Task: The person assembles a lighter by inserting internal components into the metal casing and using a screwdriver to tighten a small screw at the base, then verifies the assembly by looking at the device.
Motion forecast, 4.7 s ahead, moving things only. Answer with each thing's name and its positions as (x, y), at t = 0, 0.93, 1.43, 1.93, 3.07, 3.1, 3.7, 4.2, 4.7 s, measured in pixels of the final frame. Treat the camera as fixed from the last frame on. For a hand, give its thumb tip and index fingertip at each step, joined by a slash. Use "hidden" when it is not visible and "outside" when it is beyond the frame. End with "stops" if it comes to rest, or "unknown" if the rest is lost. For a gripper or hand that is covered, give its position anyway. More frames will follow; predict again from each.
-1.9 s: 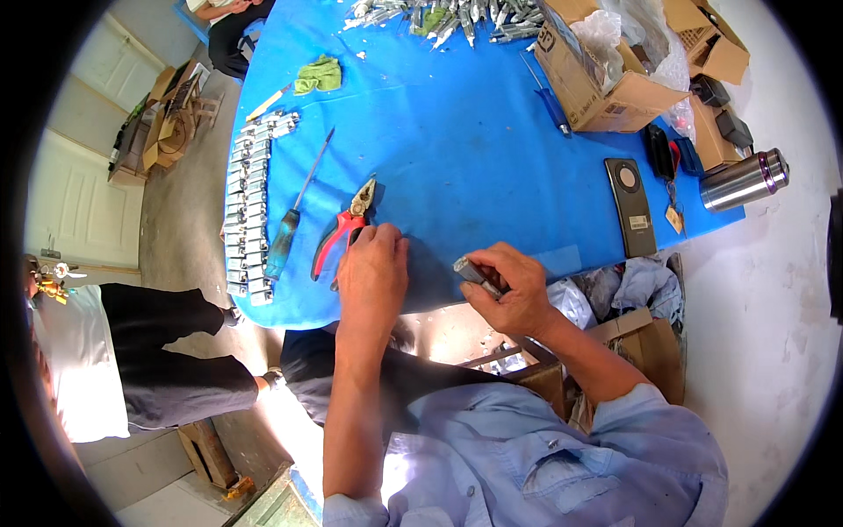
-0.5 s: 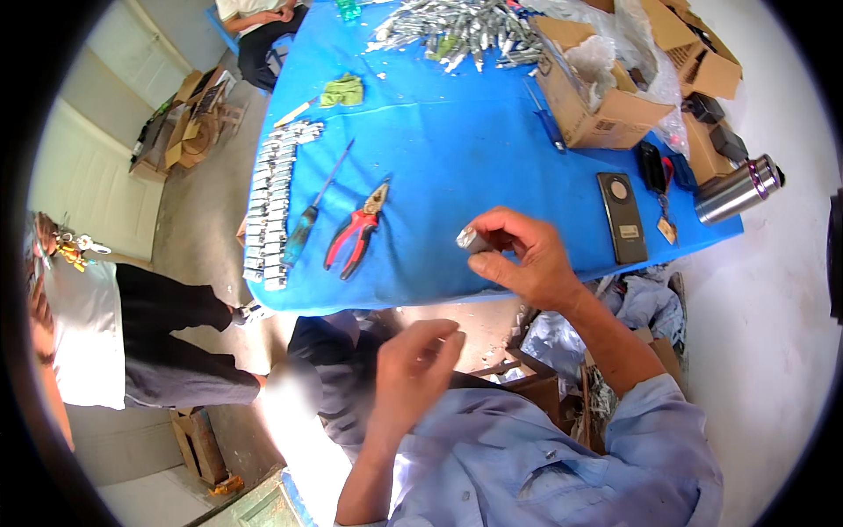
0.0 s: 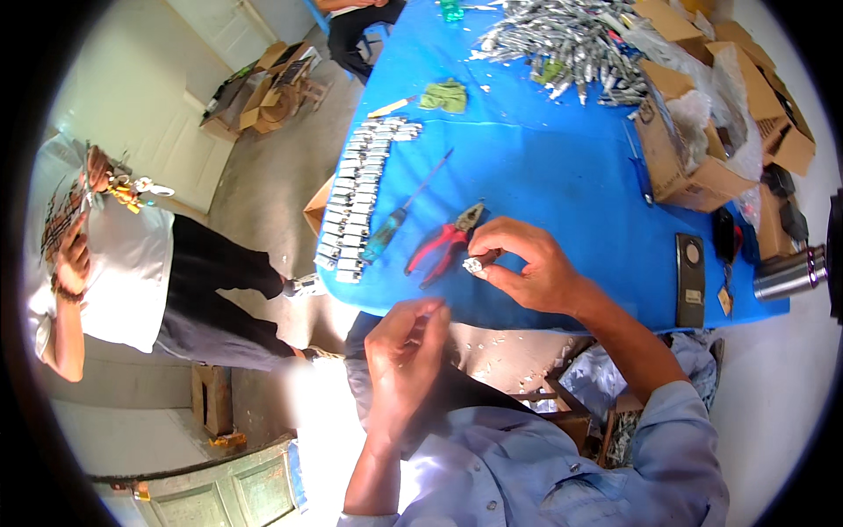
gray pen-shaped metal device: (479, 262) (471, 260) (466, 273) (466, 278) (463, 271) (466, 267) (471, 253) stops
left hand: (443, 313)/(440, 306) (454, 270)/(447, 249) (450, 282)/(446, 270) (450, 288)/(444, 281) (426, 289)/(424, 286) (428, 290)/(426, 286) (450, 304)/(443, 298) (451, 311)/(444, 306) (451, 314)/(444, 308)
right hand: (480, 271)/(478, 254) (468, 262)/(460, 251) (464, 277)/(457, 266) (464, 280)/(458, 270) (469, 274)/(460, 262) (470, 271)/(461, 258) (469, 258)/(465, 242) stops

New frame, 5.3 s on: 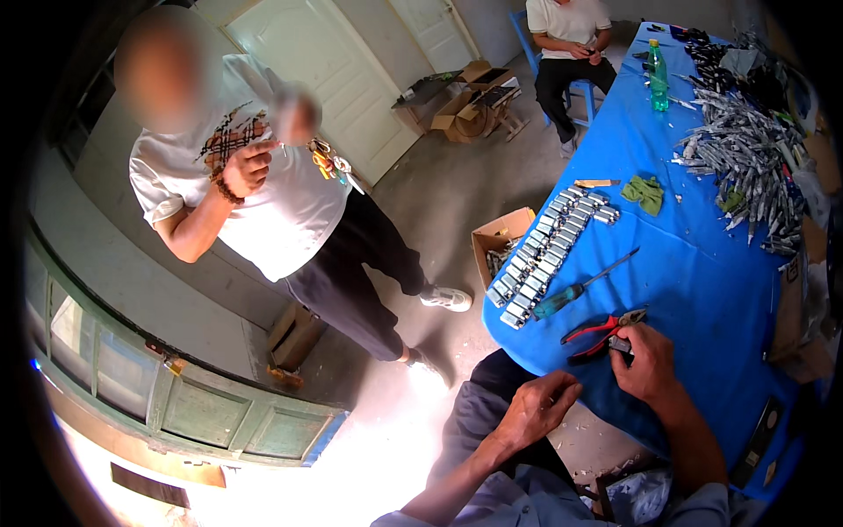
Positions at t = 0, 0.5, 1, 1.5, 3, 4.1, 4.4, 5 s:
left hand: (577, 391)/(573, 383) (372, 280)/(366, 273) (301, 242)/(299, 242) (466, 355)/(462, 351) (512, 386)/(510, 382) (509, 388)/(507, 385) (510, 390)/(508, 386) (496, 391)/(493, 385)

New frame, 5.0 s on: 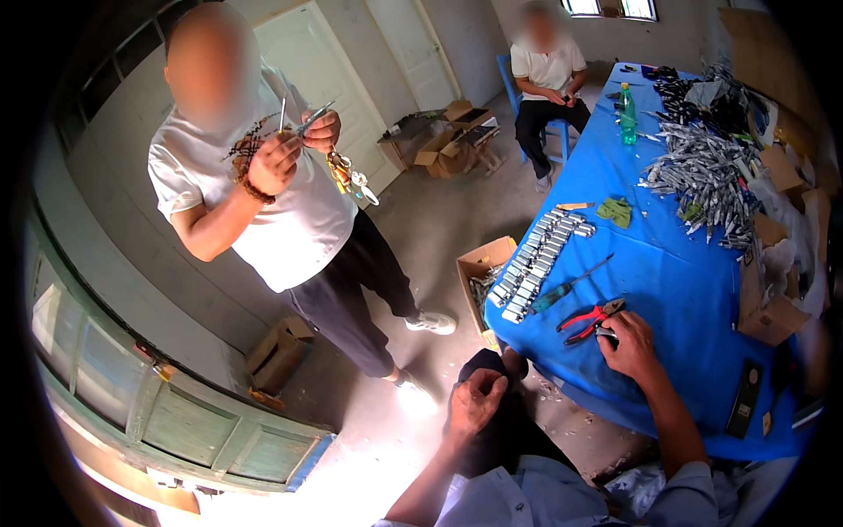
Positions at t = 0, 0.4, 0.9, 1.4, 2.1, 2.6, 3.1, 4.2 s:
gray pen-shaped metal device: (607, 332) (607, 332) (604, 333) (610, 335) (623, 352) (627, 352) (624, 355) (634, 359)
left hand: (503, 379)/(498, 376) (484, 391)/(477, 387) (503, 393)/(500, 391) (537, 372)/(535, 372) (564, 344)/(562, 339) (603, 351)/(601, 343) (603, 350)/(601, 348) (588, 351)/(587, 350)
right hand: (603, 338)/(608, 329) (602, 337)/(608, 328) (601, 335)/(607, 329) (603, 339)/(609, 331) (624, 359)/(629, 350) (626, 356)/(632, 349) (620, 361)/(625, 352) (626, 363)/(628, 357)

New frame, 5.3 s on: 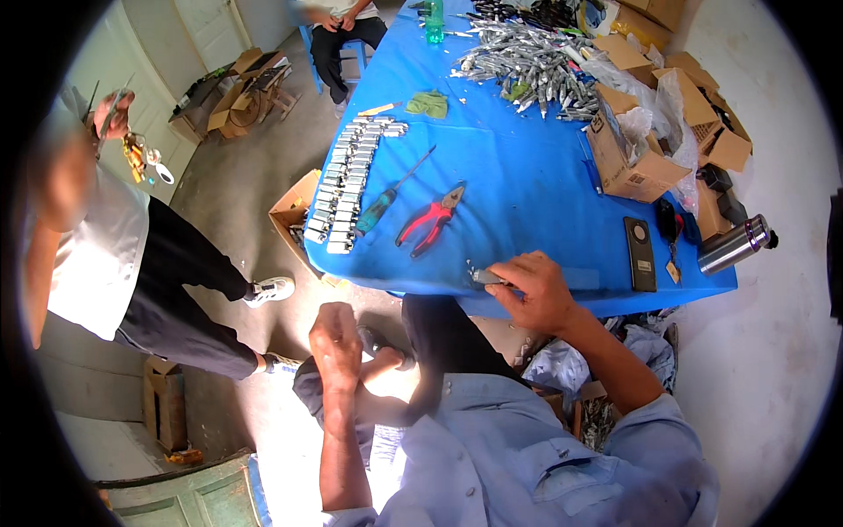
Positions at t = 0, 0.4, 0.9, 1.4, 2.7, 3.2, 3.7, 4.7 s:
gray pen-shaped metal device: (493, 278) (479, 272) (479, 276) (452, 323) (461, 356) (415, 345) (451, 307) (503, 257)
left hand: (346, 314)/(348, 315) (327, 323)/(323, 314) (374, 329)/(364, 312) (456, 344)/(444, 324) (457, 373)/(447, 352) (417, 359)/(407, 345) (443, 320)/(444, 306) (495, 268)/(493, 261)
right hand: (490, 292)/(492, 278) (478, 283)/(479, 264) (469, 291)/(472, 275) (444, 333)/(447, 313) (468, 332)/(464, 342) (419, 327)/(421, 340) (455, 299)/(454, 301) (511, 263)/(511, 252)

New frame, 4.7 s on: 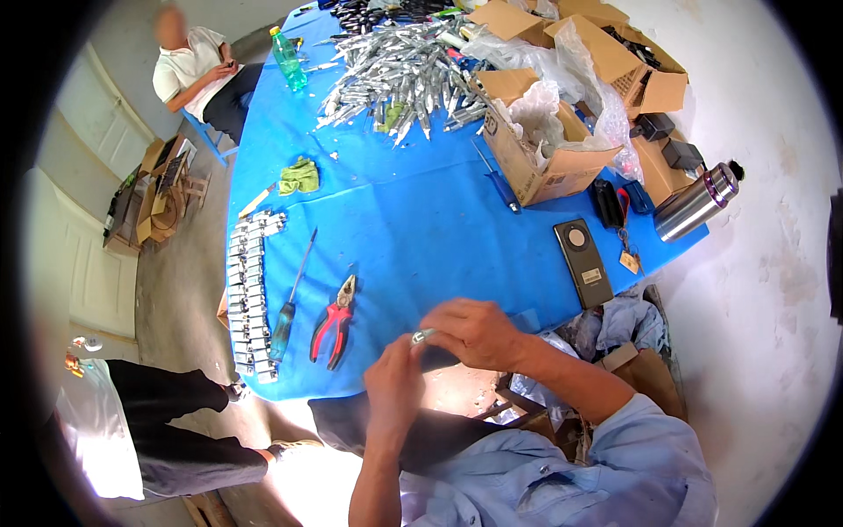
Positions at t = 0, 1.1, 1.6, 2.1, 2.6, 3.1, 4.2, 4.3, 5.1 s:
gray pen-shaped metal device: (423, 336) (383, 332) stops
black smartphone: (582, 262) (582, 271) (593, 299) (541, 337) (498, 319) (485, 316) (483, 308) (485, 303) (469, 250)
left hand: (419, 347)/(415, 341) (447, 401)/(439, 392) (456, 405)/(445, 394) stops
right hand: (432, 342)/(429, 329) (575, 303)/(609, 274) (592, 321)/(595, 303) (578, 401)/(512, 310) (544, 295)/(474, 300) (523, 294)/(460, 300) (524, 282)/(460, 286) (524, 280)/(461, 281) (496, 231)/(449, 233)

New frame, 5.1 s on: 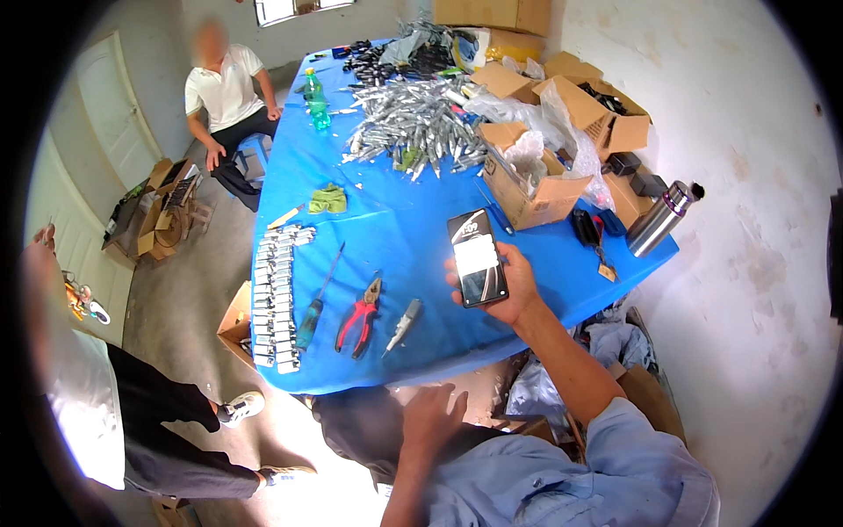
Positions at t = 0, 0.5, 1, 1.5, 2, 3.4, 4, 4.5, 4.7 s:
black smartphone: (477, 257) (438, 246) (453, 255) (481, 265) (514, 277) (556, 270) stops
left hand: (462, 397)/(452, 389) (464, 396)/(453, 389) (464, 396)/(453, 390) (460, 399)/(448, 391) (454, 400)/(444, 395) (459, 393)/(449, 388) (399, 370)/(389, 363) (396, 353)/(391, 332) (390, 358)/(382, 335)
right hand: (497, 244)/(460, 247) (456, 225)/(424, 238) (473, 235)/(439, 247) (503, 245)/(471, 253) (533, 262)/(503, 266) (551, 283)/(565, 260) (416, 331)/(403, 320) (410, 340)/(407, 340) (412, 349)/(418, 345)

